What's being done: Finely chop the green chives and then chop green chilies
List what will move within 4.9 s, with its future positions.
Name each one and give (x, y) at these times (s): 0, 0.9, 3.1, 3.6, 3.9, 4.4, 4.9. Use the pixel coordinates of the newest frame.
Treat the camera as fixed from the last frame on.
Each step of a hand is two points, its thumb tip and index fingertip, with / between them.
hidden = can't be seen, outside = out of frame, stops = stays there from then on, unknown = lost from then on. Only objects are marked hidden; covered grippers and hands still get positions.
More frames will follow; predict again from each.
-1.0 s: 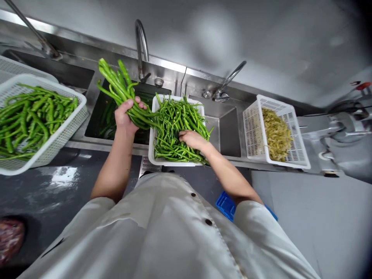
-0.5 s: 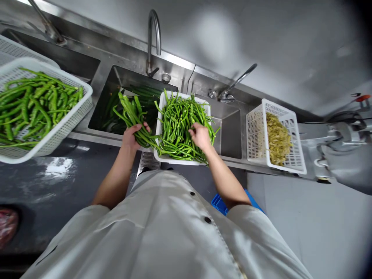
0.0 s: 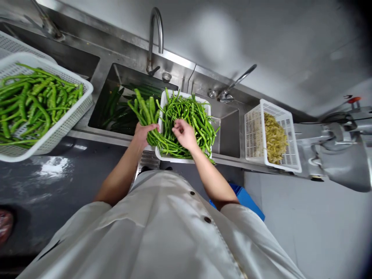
bunch of green chilies: (149, 122) (143, 136) hidden outside outside outside outside
left hand: (158, 126)/(155, 124) (149, 137)/(149, 131) unknown
right hand: (169, 132)/(169, 125) (190, 113)/(197, 112) outside outside outside outside unknown

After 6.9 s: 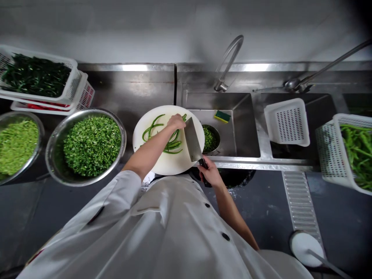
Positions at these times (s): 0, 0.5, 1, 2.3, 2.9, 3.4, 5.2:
bunch of green chilies: (167, 133) (152, 129) (162, 132) (162, 133) (158, 130) (160, 135) (161, 128)
steel cleaver with black handle: (194, 143) (195, 143) (194, 142) (191, 133) (192, 134) (193, 133) (186, 130)
left hand: (187, 125)/(183, 123) (160, 127)/(160, 114) (170, 132)/(174, 124) (178, 151)/(176, 146) (145, 106)/(147, 107) (162, 158)/(158, 155) (168, 130)/(164, 118)
right hand: (197, 166)/(197, 155) (198, 167)/(197, 156) (197, 166)/(195, 155) (196, 160)/(195, 148) (196, 159)/(196, 148) (198, 159)/(197, 149) (191, 155)/(190, 143)

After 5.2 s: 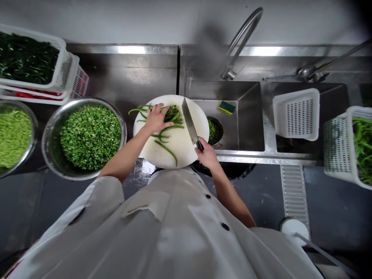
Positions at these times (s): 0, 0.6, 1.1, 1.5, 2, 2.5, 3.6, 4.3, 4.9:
bunch of green chilies: (163, 121) (160, 120) (160, 120) (161, 120) (165, 128) (163, 128) (160, 131) (152, 133) (156, 132)
steel cleaver with black handle: (191, 124) (192, 127) (193, 129) (193, 130) (188, 126) (192, 128) (181, 126) (190, 126) (212, 144)
left hand: (170, 123)/(165, 109) (146, 148)/(142, 144) (147, 142)/(143, 140) (175, 130)/(169, 109) (178, 133)/(170, 114) (180, 135)/(173, 118) (176, 136)/(170, 126) (166, 140)/(162, 124) (189, 123)/(183, 119)
right hand: (195, 149)/(193, 137) (198, 153)/(197, 141) (197, 154)/(197, 142) (195, 155)/(195, 144) (195, 150)/(193, 138) (202, 152)/(197, 141) (194, 150)/(194, 147) (197, 147)/(197, 146) (215, 163)/(217, 163)

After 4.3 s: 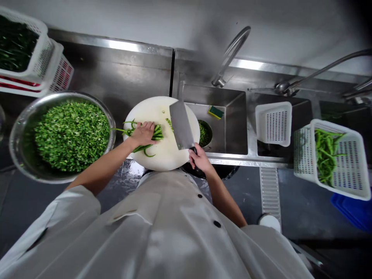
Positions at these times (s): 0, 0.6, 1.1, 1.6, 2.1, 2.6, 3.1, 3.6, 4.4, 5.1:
bunch of green chilies: (144, 134) (149, 133) (149, 133) (149, 133) (149, 133) (147, 133) (156, 136) (156, 137) stops
steel cleaver with black handle: (183, 129) (202, 148) (213, 156) (258, 220) (304, 207) (190, 146) (183, 138) (177, 135) (174, 134) (172, 137)
left hand: (157, 142)/(154, 125) (181, 125)/(176, 121) (213, 146)/(214, 143) (252, 194)/(254, 189) (224, 173)/(230, 166) (160, 141)/(151, 124) (170, 141)/(162, 125) (169, 141)/(165, 131) (169, 142)/(163, 131) (168, 144)/(160, 129)
right hand: (188, 150)/(189, 149) (205, 165)/(206, 166) (210, 182)/(210, 182) (241, 225)/(237, 227) (273, 217)/(270, 223) (198, 170)/(197, 168) (191, 163)/(191, 157) (185, 158)/(186, 154) (183, 156)/(184, 153) (184, 160)/(184, 156)

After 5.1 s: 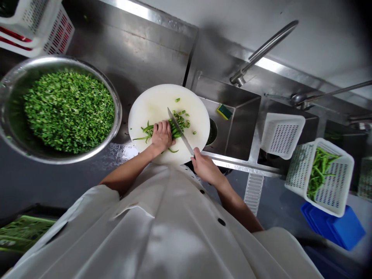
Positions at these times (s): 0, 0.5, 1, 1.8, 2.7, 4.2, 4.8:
steel cleaver with black handle: (181, 133) (176, 120) (179, 132) (177, 131) (164, 121) (171, 132) (167, 132)
left hand: (174, 138)/(168, 121) (173, 136)/(167, 120) (172, 136)/(159, 119) (170, 140)/(156, 121) (168, 139)/(158, 124) (166, 145)/(153, 127) (166, 144)/(151, 129)
right hand: (191, 158)/(191, 154) (184, 142)/(184, 136) (193, 156)/(194, 153) (192, 153)/(192, 148) (179, 143)/(179, 139) (186, 154)/(187, 149) (183, 154)/(184, 148)

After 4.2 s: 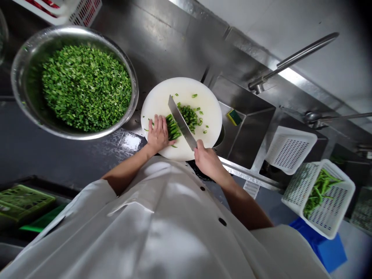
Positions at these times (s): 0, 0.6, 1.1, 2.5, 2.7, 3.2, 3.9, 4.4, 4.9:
steel cleaver with black handle: (184, 126) (180, 125) (178, 118) (173, 122) (177, 124) (188, 128) (177, 133) (174, 128) (172, 126)
left hand: (175, 138)/(165, 118) (175, 138)/(163, 119) (174, 136)/(168, 119) (166, 127)/(168, 125) (164, 127)/(167, 123) (170, 141)/(173, 141) (166, 129)/(168, 129) (161, 129)/(164, 126) (163, 129)/(165, 129)
right hand: (195, 150)/(196, 145) (192, 149)/(193, 144) (188, 140)/(190, 135) (185, 146)/(185, 140) (189, 149)/(189, 143) (198, 153)/(198, 149) (188, 154)/(186, 149) (187, 153)/(187, 149) (182, 147)/(183, 142)

